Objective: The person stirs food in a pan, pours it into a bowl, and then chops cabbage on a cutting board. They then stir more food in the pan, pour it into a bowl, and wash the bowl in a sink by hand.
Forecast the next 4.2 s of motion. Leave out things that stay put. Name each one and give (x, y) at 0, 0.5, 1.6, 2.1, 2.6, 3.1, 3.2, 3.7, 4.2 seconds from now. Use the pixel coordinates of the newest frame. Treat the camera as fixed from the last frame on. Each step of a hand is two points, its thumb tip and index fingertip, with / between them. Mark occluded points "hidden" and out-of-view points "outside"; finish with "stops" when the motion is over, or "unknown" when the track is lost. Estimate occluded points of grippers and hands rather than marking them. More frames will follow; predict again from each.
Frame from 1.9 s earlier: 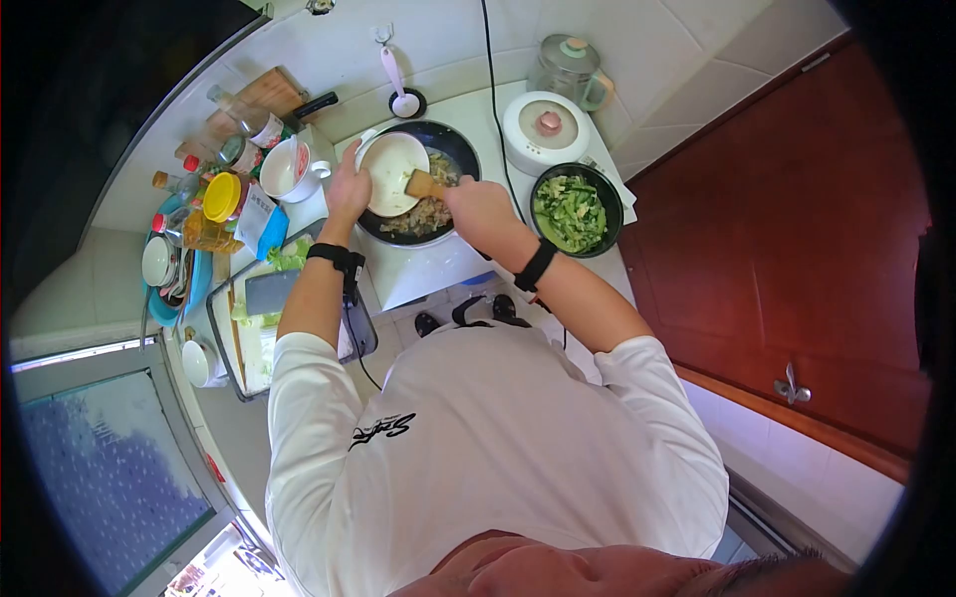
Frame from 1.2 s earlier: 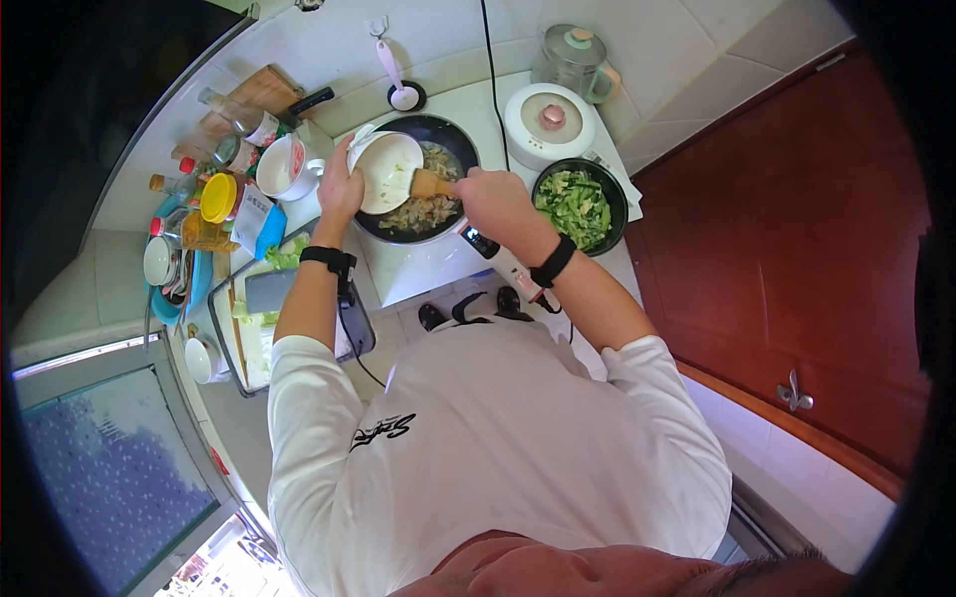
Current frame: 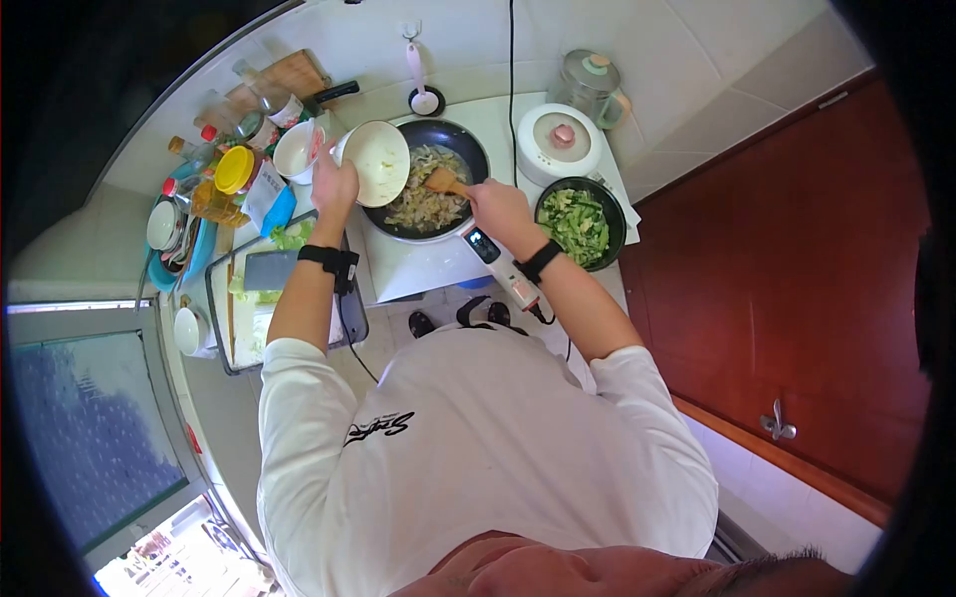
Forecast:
large white bowl: (373, 163) (292, 269) (222, 572) (218, 564) (205, 562) (178, 443) (177, 417) (172, 396) (173, 319)
left hand: (343, 160)/(327, 139) (279, 301)/(285, 284) (235, 582)/(234, 574) (227, 572)/(230, 566) (219, 569)/(215, 558) (186, 455)/(192, 440) (185, 431)/(193, 416) (183, 407)/(186, 398) (188, 323)/(189, 327)
right hand: (480, 201)/(478, 200) (488, 191)/(486, 189) (341, 315)/(350, 282) (317, 346)/(322, 319) (311, 349)/(312, 326) (320, 379)/(320, 359) (348, 382)/(348, 362) (421, 406)/(427, 391) (417, 406)/(421, 393)

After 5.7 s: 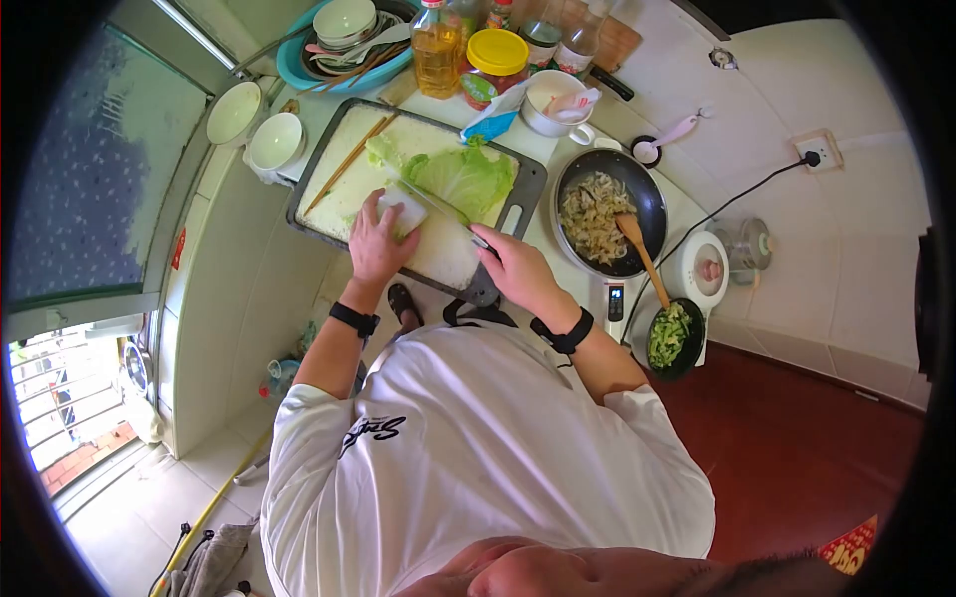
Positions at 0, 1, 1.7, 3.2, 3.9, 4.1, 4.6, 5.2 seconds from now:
cleaver with black handle: (433, 201) (528, 188) (554, 197) (472, 194) (470, 209) (466, 200) (468, 194) (467, 212)
white cabbage stalk piece: (399, 212) hidden (392, 212) (456, 214) (454, 212) (457, 210) (456, 210) (448, 214)
green cabbage leaves: (465, 179) (481, 185) (398, 128) (396, 151) stops
left hand: (413, 229)/(401, 206) (451, 192)/(471, 179) (368, 130)/(398, 104) (461, 230)/(466, 209) (461, 230)/(462, 213) (461, 230)/(464, 211) (464, 227)/(464, 211) (457, 227)/(456, 212)
right hand: (481, 252)/(477, 228) (543, 277)/(553, 253) (560, 284)/(570, 261) (510, 274)/(513, 246) (505, 290)/(508, 262) (496, 274)/(498, 251) (500, 272)/(506, 244) (504, 293)/(508, 267)

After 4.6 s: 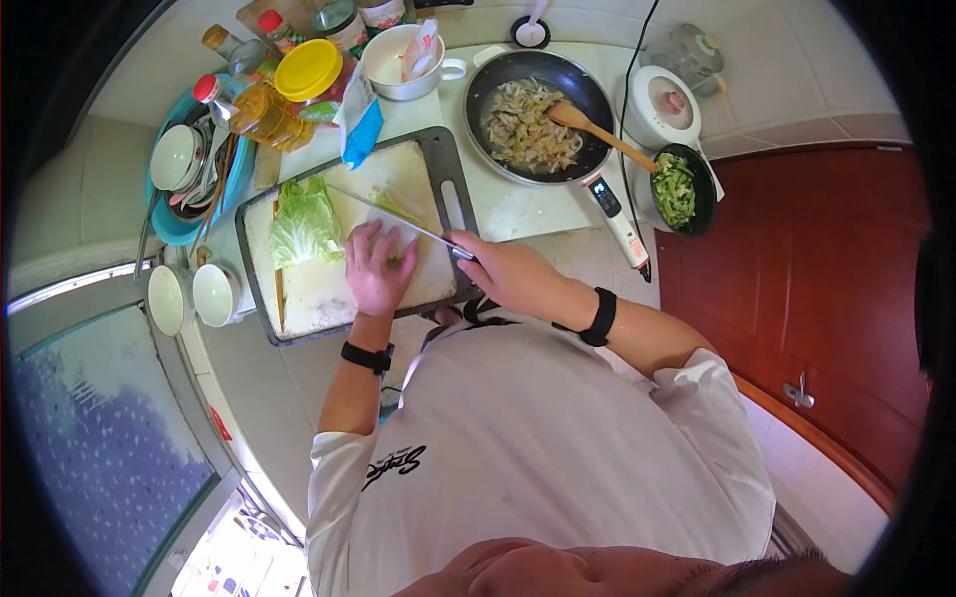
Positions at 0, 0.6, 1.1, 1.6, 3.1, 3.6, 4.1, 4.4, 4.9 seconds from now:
cleaver with black handle: (388, 213) (397, 229) (394, 225) (400, 225) (366, 211) (371, 226) (372, 219) (379, 217) (381, 234)
right hand: (467, 267)/(454, 237) (484, 286)/(471, 258) (480, 282)/(470, 251) (486, 284)/(474, 254) (435, 259)/(428, 236) (449, 275)/(444, 251) (440, 265)/(437, 246) (429, 256)/(429, 237) (456, 284)/(460, 265)

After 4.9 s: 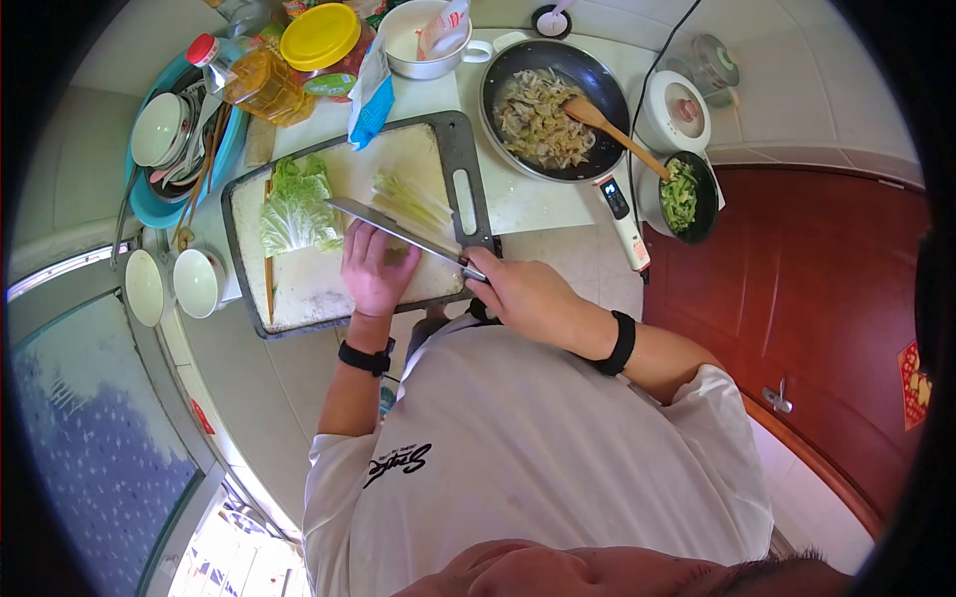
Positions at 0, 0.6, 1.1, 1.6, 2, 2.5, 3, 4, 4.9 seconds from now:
cleaver with black handle: (393, 227) (369, 189) (394, 230) (393, 230) (370, 200) (393, 241) (397, 246) (385, 245) (423, 275)
white cabbage stalk piece: (393, 246) (391, 242) (392, 247) (389, 244) (387, 244) (384, 249) (379, 247) (397, 225) (397, 223)
left hand: (409, 242)/(393, 223) (409, 240)/(393, 229) (408, 244)/(390, 227) (406, 245)/(386, 226) (401, 248)/(386, 229) (391, 253)/(387, 235) (383, 254)/(380, 241) (348, 280)/(352, 269) (353, 217)/(352, 198)
right hand: (474, 286)/(477, 265) (433, 249)/(446, 238) (474, 290)/(480, 272) (468, 285)/(478, 269) (436, 258)/(451, 246) (469, 295)/(485, 283) (471, 298)/(486, 283) (463, 295)/(476, 278) (518, 293)/(526, 274)

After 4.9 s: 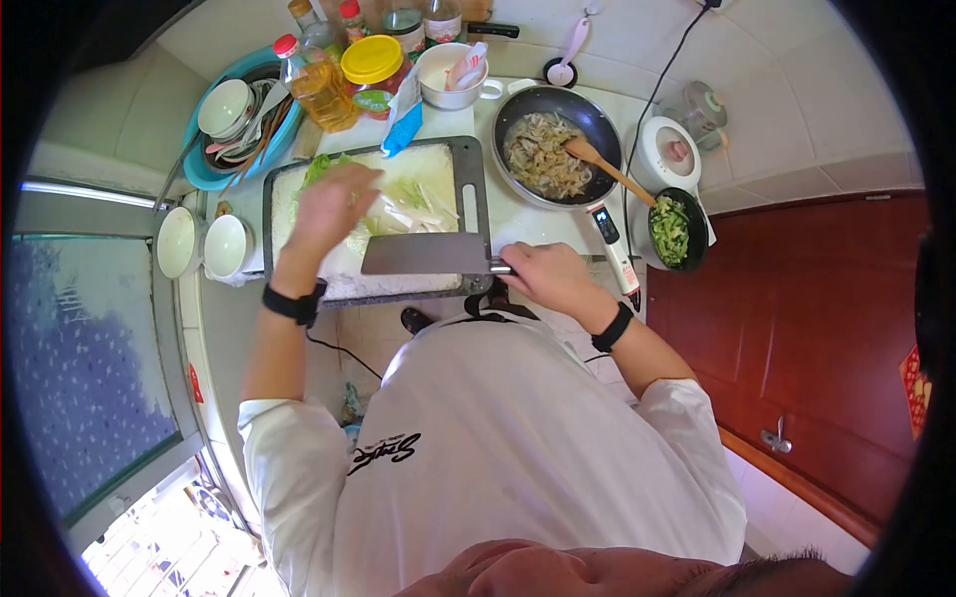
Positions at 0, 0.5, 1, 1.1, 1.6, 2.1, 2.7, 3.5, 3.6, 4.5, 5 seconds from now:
cleaver with black handle: (426, 255) (456, 193) (446, 195) (440, 204) (408, 245) (398, 226) (361, 233) (363, 207) (355, 205) (348, 214) (339, 233)
green cabbage leaves: (324, 176) (324, 176) (321, 195) (324, 192) (307, 179) (337, 224) stops
left hand: (376, 195)/(379, 181) (368, 251)/(368, 239) (325, 227)/(335, 187) (326, 224)/(341, 183) (284, 186)/(291, 148) (337, 243)/(336, 201) (367, 263)/(364, 241) (359, 268)/(354, 245) (362, 267)/(356, 247) (358, 267)/(352, 252) (354, 273)/(344, 253)
right hand: (506, 281)/(514, 263) (516, 263)/(528, 258) (498, 273)/(509, 269) (488, 283)/(497, 282) (449, 323)/(457, 322) (433, 296)/(442, 287) (405, 301)/(417, 289) (396, 271)/(409, 264) (390, 274)/(406, 267) (382, 274)/(400, 267) (383, 297)/(401, 292)

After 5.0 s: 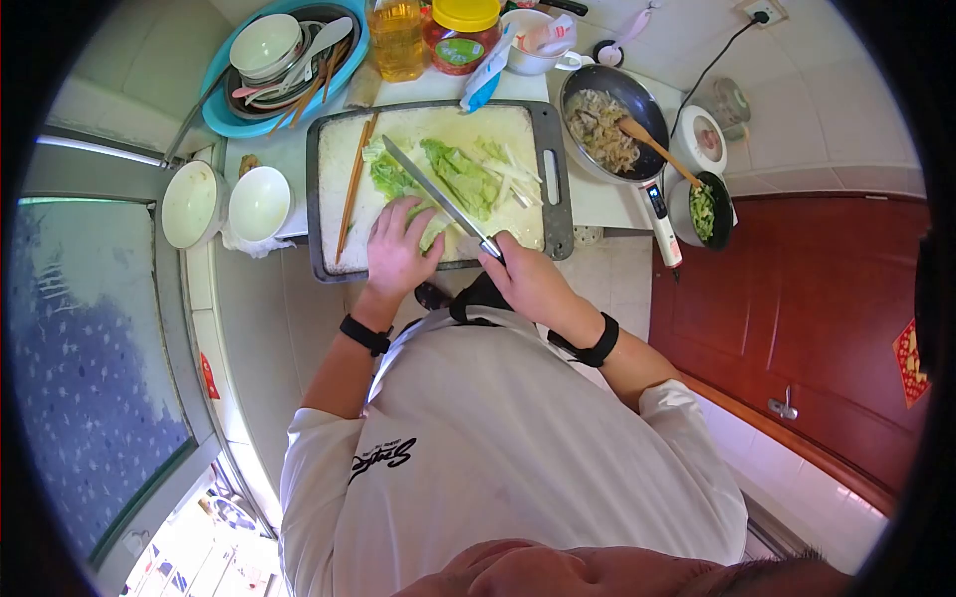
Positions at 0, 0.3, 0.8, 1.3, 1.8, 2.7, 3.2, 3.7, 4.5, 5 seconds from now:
cleaver with black handle: (429, 187) (437, 212) (444, 173) (437, 208) (431, 182) (423, 197) (496, 150) (540, 147) (566, 149) (534, 158)
green cabbage leaves: (426, 184) (424, 183) (424, 178) (434, 181) (434, 182) (436, 184) (434, 185) (458, 179) (435, 183) (426, 185)
left hand: (437, 234)/(431, 210) (436, 234)/(431, 217) (435, 235)/(434, 209) (433, 231)/(430, 218) (428, 236)/(427, 217) (426, 237)/(422, 228) (380, 148)/(390, 127) (473, 201)/(464, 157) (459, 216)/(460, 190) (489, 213)/(475, 204)
right hand: (483, 260)/(500, 255) (486, 274)/(504, 267) (488, 241)/(500, 237) (492, 273)/(509, 265) (480, 243)/(495, 239) (476, 254)/(492, 251) (528, 241)/(533, 251) (565, 235)/(567, 248) (585, 232)/(583, 248) (571, 224)/(584, 226)

